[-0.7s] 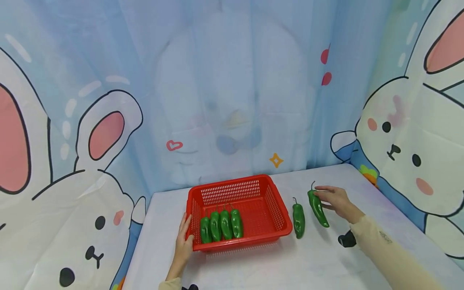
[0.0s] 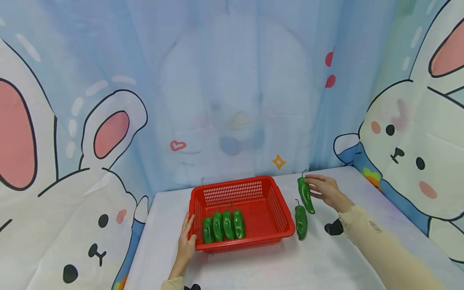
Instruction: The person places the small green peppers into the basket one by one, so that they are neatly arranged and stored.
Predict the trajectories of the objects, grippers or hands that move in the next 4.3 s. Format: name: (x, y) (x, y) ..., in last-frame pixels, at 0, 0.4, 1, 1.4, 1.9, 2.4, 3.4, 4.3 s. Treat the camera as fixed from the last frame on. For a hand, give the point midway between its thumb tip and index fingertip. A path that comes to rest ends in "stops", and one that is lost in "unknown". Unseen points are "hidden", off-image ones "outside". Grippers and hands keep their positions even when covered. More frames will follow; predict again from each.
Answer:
long green pepper: (305, 195) (276, 195) (259, 208) (255, 214) (254, 221) (250, 223) stops
right hand: (315, 177) (286, 177) (269, 187) (267, 194) (265, 203) (266, 209) (271, 182) (303, 183)

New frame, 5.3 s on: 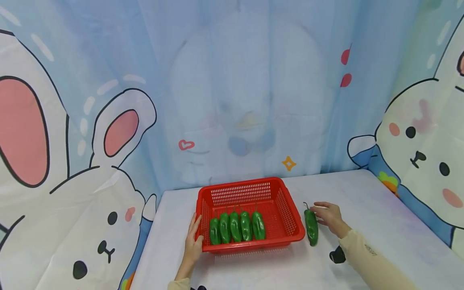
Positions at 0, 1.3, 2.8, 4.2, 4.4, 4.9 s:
plump green pepper: (312, 226) (308, 227) (311, 220) (289, 202) (283, 201) (270, 204)
right hand: (324, 205) (320, 211) (323, 205) (302, 185) (294, 184) (281, 187)

